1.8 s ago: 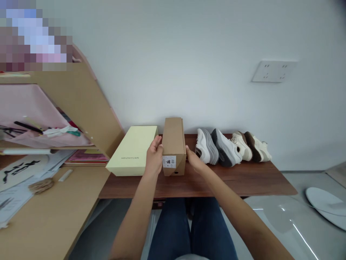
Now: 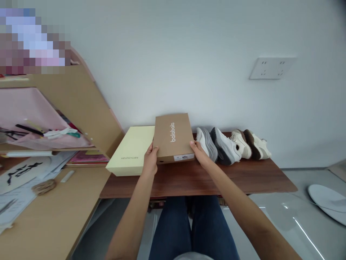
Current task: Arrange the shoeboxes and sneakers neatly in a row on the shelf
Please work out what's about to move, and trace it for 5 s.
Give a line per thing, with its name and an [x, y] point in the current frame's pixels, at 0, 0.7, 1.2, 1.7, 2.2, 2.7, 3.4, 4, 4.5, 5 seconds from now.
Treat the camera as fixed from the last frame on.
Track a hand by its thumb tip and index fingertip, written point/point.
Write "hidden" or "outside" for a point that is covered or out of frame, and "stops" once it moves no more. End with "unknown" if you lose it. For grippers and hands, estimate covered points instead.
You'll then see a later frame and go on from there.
brown cardboard shoebox: [174, 138] [174, 146] stops
white sneaker with gray sole: [207, 144] [207, 144] [207, 144] [207, 144] [209, 144] [205, 144] [202, 141] [200, 140] stops
white sneaker with gray sole: [225, 146] [225, 146] [225, 146] [225, 146] [226, 146] [224, 146] [220, 142] [218, 141] [216, 142] [215, 142]
left hand: [158, 148]/[156, 141] [160, 152]/[158, 146] [161, 153]/[158, 147] [175, 146]/[170, 135] [208, 156]/[205, 145] [205, 160]/[200, 151] [204, 151]/[203, 145] [205, 157]/[207, 150] stops
right hand: [191, 141]/[190, 140] [189, 149]/[189, 149] [188, 150]/[188, 149] [214, 141]/[211, 137] [239, 143]/[233, 142] [234, 152]/[232, 147] [228, 149]/[228, 146] [223, 151]/[223, 146] [221, 151]/[220, 147] [219, 151]/[218, 149]

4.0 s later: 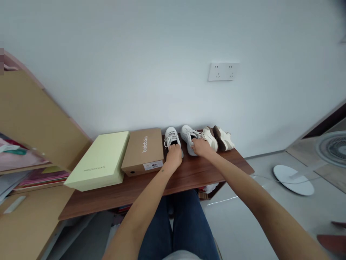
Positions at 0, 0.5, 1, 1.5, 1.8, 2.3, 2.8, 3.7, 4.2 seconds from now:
left hand: [177, 157]/[179, 150] [176, 156]/[179, 151] [177, 157]/[179, 151] [177, 155]/[179, 149] [194, 148]/[195, 137] [212, 151]/[209, 141] [213, 149]/[209, 145] [213, 145]/[212, 141] [211, 143]/[211, 140]
right hand: [193, 148]/[193, 144] [191, 149]/[191, 145] [190, 149]/[190, 147] [189, 150]/[190, 146] [205, 138]/[205, 134] [231, 143]/[230, 140] [228, 149]/[227, 146] [222, 144]/[220, 139] [222, 144]/[219, 140]

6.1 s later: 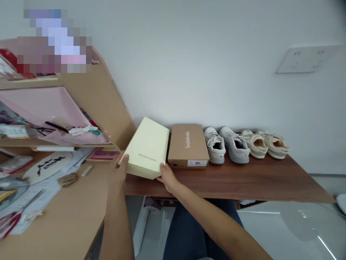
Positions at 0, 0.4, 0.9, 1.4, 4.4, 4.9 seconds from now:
cream sneaker with brown sole: [255, 144] [255, 144] [255, 144] [255, 144] [263, 144] [266, 147]
cream sneaker with brown sole: [274, 145] [274, 145] [274, 145] [274, 145] [285, 146] [286, 149]
right hand: [161, 161]/[157, 162] [159, 154]/[148, 161] [177, 174]/[175, 168] [204, 155]/[202, 151] [299, 150]/[290, 149] [290, 159]/[298, 156]

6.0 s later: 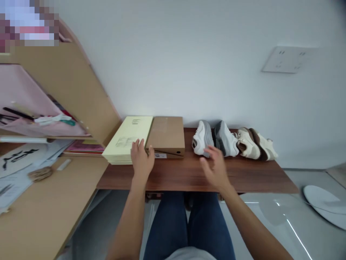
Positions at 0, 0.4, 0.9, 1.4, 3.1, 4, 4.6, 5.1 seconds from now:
pale yellow shoebox: [129, 139] [129, 139] [129, 139] [129, 139] [129, 142] [122, 139] stops
left hand: [153, 150]/[146, 141] [159, 150]/[153, 142] [165, 152]/[157, 141] unknown
right hand: [212, 159]/[214, 149] [172, 157]/[179, 144] [184, 153]/[187, 142] [139, 162]/[142, 146] [134, 147]/[146, 138] [134, 146]/[145, 141] [132, 147]/[137, 145] [121, 140]/[138, 130]

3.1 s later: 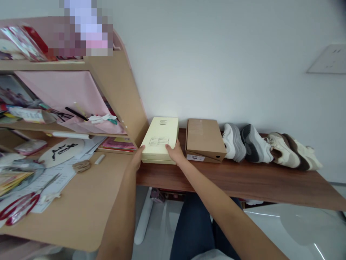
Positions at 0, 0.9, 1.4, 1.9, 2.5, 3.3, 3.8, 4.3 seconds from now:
left hand: [145, 145]/[148, 145] [144, 140]/[143, 133] [163, 144]/[161, 136] [148, 133]/[146, 128] [138, 138]/[149, 137] [149, 150]/[150, 148] [134, 145]/[135, 141] [140, 148]/[138, 144]
right hand: [166, 145]/[175, 137] [168, 145]/[175, 140] [166, 145]/[168, 143] [162, 138]/[172, 130] [154, 142]/[162, 131] [171, 140]/[173, 133] [170, 140]/[172, 134] [167, 153]/[173, 144]

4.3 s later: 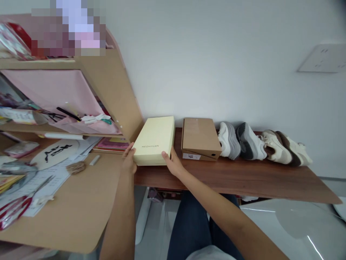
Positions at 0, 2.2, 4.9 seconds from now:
brown cardboard shoebox: [201, 138] [201, 138] [202, 128]
left hand: [135, 148]/[133, 144] [178, 140]/[184, 138] [183, 139]/[182, 134]
right hand: [163, 152]/[169, 143] [206, 141]/[210, 134] [225, 134]/[217, 132]

